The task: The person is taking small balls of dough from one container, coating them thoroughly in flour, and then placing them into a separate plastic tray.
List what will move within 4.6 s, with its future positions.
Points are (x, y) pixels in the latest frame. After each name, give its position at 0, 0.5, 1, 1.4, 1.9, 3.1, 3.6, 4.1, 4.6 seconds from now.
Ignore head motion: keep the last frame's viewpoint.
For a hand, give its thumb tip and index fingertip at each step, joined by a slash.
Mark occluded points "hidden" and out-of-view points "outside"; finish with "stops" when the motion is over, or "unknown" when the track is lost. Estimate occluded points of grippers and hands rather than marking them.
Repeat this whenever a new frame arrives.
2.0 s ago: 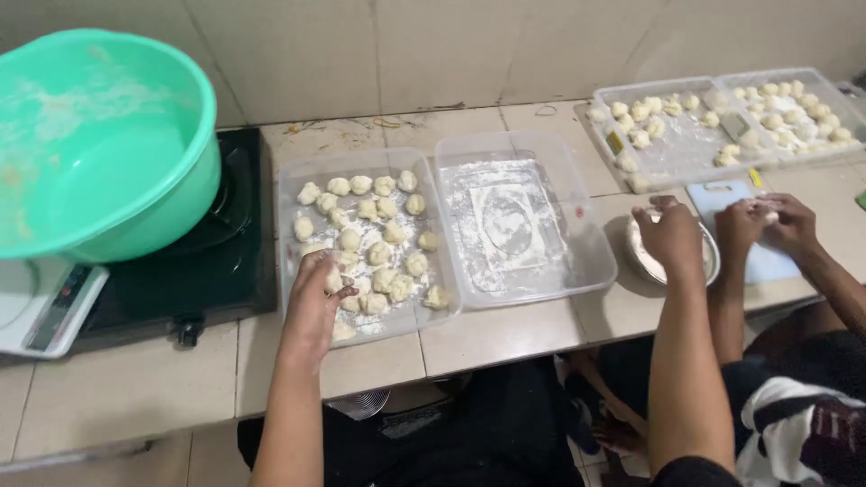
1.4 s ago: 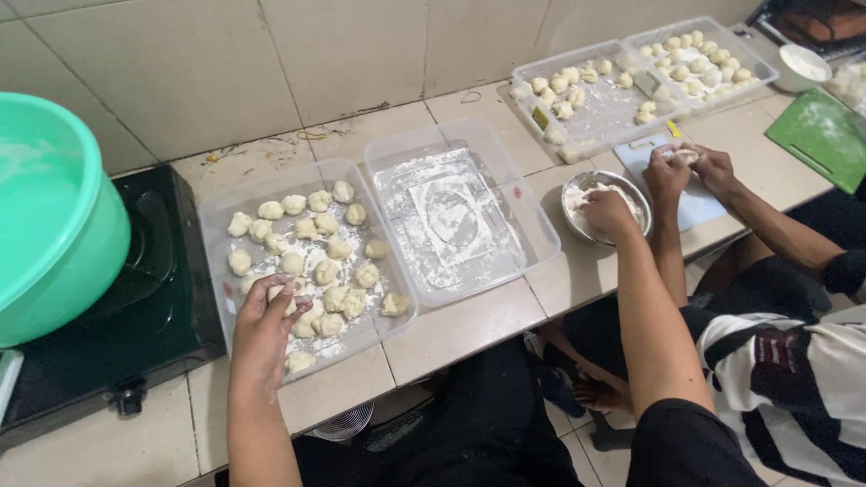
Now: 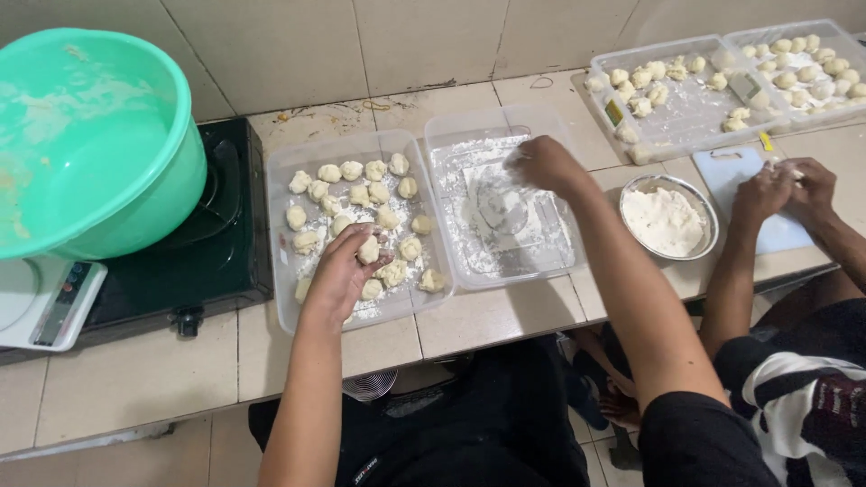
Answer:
small dough ball: (368, 250) (363, 254) (326, 262) hidden hidden hidden (334, 211) (323, 209) (333, 208)
left hand: (363, 233)/(369, 230) (359, 239)/(366, 234) (324, 239)/(329, 234) (344, 236)/(325, 229) (327, 246)/(331, 254) (314, 211)/(335, 210) (310, 199)/(317, 195) (317, 220)/(308, 207) (327, 212)/(323, 198)
right hand: (506, 169)/(507, 161) (489, 156)/(498, 157) (488, 159)/(495, 161) (334, 188)/(335, 178) (356, 201)/(370, 206) (334, 243)/(321, 247) (342, 206)/(359, 187) (328, 221)/(334, 207) (348, 209)/(347, 195)

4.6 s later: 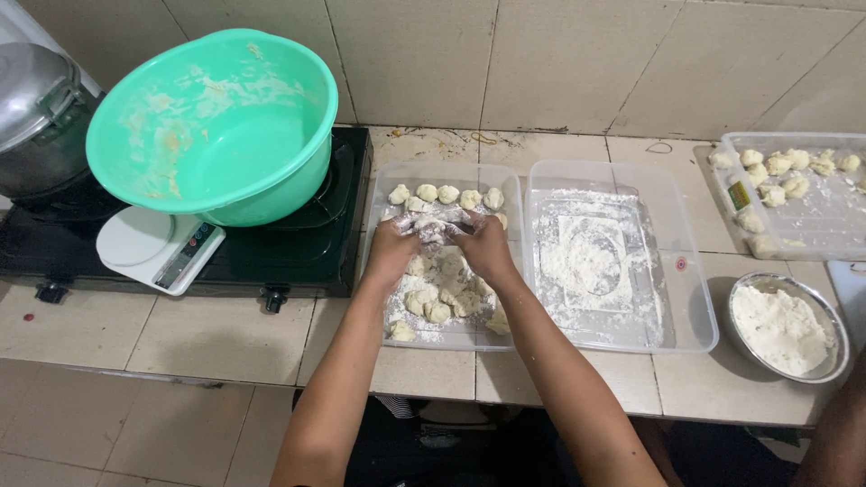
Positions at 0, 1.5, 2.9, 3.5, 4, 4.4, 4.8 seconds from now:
small dough ball: (433, 230) (422, 232) (428, 235) (420, 236) (430, 242) (420, 238) (417, 244)
left hand: (428, 234)/(426, 219) (414, 227)/(413, 217) (430, 237)/(428, 224) (412, 237)/(411, 220) (434, 246)/(438, 240) (421, 230)/(425, 224) (413, 229)/(417, 221)
right hand: (446, 235)/(448, 220) (422, 239)/(428, 229) (438, 244)/(449, 230) (425, 247)/(426, 228) (441, 228)/(443, 232) (430, 233)/(433, 225) (427, 234)/(431, 224)

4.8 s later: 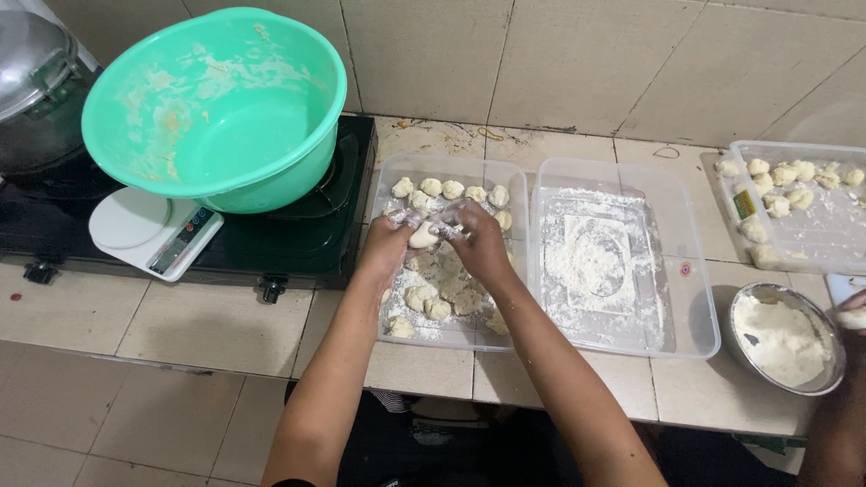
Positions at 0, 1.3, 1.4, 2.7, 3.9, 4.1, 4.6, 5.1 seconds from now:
small dough ball: (422, 237) (419, 252) (412, 248) (435, 224) (430, 228) (432, 232) (438, 232) (441, 242)
left hand: (419, 222)/(423, 213) (434, 225)/(436, 230) (419, 215)/(426, 221) (426, 218)/(428, 216) (430, 232)/(425, 214) (430, 233)/(425, 214) (435, 232)/(432, 214) (436, 231)/(434, 215)
right hand: (433, 227)/(438, 217) (435, 234)/(454, 215) (443, 222)/(451, 215) (440, 225)/(442, 210) (437, 235)/(448, 212) (431, 233)/(438, 218) (438, 235)/(445, 210) (452, 222)/(452, 217)

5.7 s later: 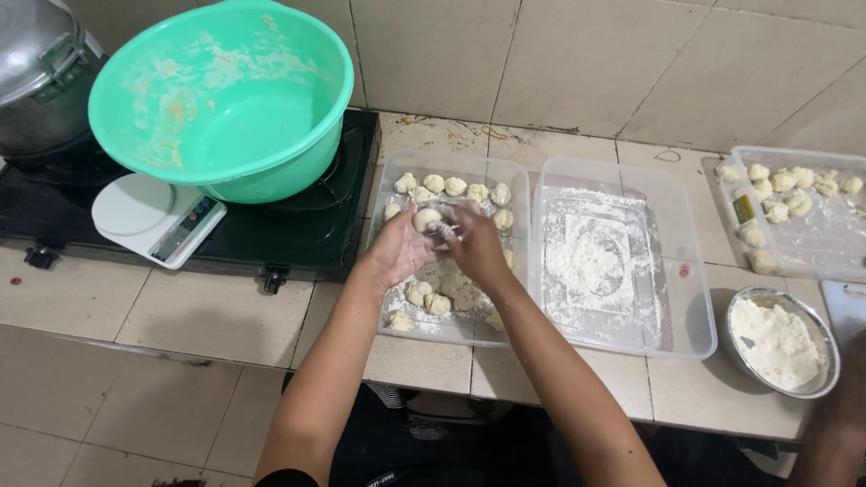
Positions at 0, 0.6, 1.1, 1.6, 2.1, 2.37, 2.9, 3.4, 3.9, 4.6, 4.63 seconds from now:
small dough ball: (428, 221) (428, 243) (421, 226) (435, 220) (421, 226) (420, 222) (420, 227) (435, 212) (423, 219) (427, 226) (427, 225)
left hand: (413, 198)/(443, 208) (427, 217)/(437, 226) (416, 210)/(428, 215) (398, 194)/(418, 197) (417, 214)/(430, 216) (414, 208)/(424, 203) (414, 211)/(427, 209) (421, 205)/(431, 206) (413, 207)/(424, 211) (420, 216)/(426, 212) (420, 215)/(425, 210)
right hand: (435, 234)/(434, 222) (445, 254)/(454, 202) (425, 223)/(429, 197) (441, 204)/(432, 198) (432, 211)/(436, 184) (432, 227)/(427, 199) (429, 239)/(426, 225) (447, 212)/(447, 201) (435, 229)/(424, 214) (439, 218)/(429, 210) (439, 217)/(429, 208)

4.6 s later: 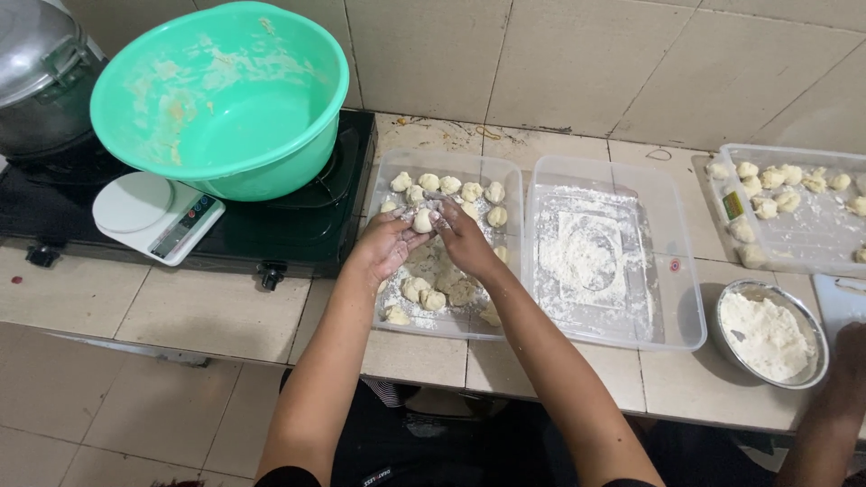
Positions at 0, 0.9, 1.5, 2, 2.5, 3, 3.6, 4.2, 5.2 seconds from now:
left hand: (415, 211)/(421, 207) (407, 203)/(409, 198) (411, 198)/(427, 203) (407, 202)/(413, 192) (394, 192)/(415, 199) (415, 204)/(416, 199) (409, 207)/(417, 199) (405, 199)/(420, 204) (402, 195)/(419, 200)
right hand: (434, 211)/(424, 202) (427, 215)/(428, 195) (421, 223)/(417, 215) (416, 236)/(421, 217) (422, 220)/(424, 208) (429, 220)/(433, 210) (427, 220)/(429, 201) (424, 221)/(424, 216) (426, 226)/(419, 227)

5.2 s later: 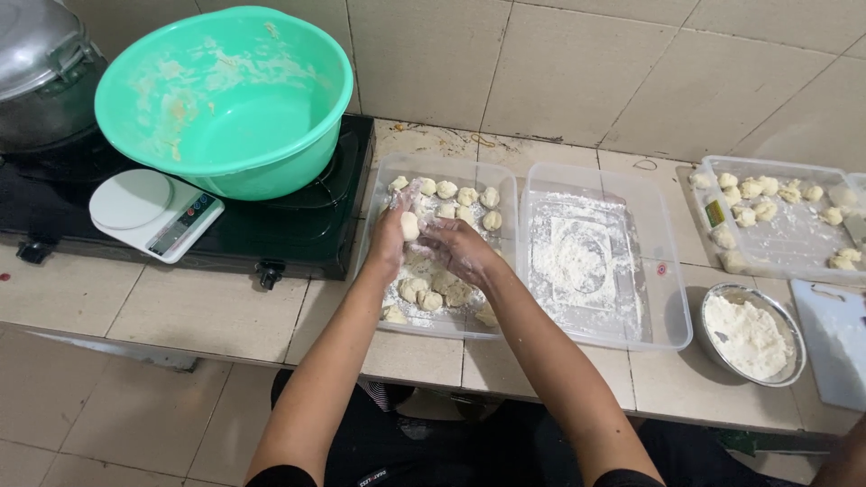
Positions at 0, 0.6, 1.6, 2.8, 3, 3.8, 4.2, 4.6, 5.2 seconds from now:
small dough ball: (409, 226) (418, 236) hidden (534, 192) stops
small dough ball: hidden hidden (423, 231) (436, 212) (438, 209) (422, 216) (429, 228) (420, 215) (423, 234)
left hand: (402, 197)/(418, 202) (415, 201)/(399, 182) (413, 214)/(414, 214) (404, 221)/(405, 217) (406, 217)/(404, 210) (415, 212)/(410, 203) (422, 214)/(423, 210) (410, 207)/(410, 200) (422, 216)/(433, 204)
right hand: (424, 228)/(418, 229) (424, 225)/(418, 222) (543, 190)/(551, 184) (437, 246)/(427, 236) (433, 233)/(431, 209) (426, 214)/(430, 199) (430, 220)/(442, 208) (425, 222)/(421, 210) (435, 231)/(439, 208)

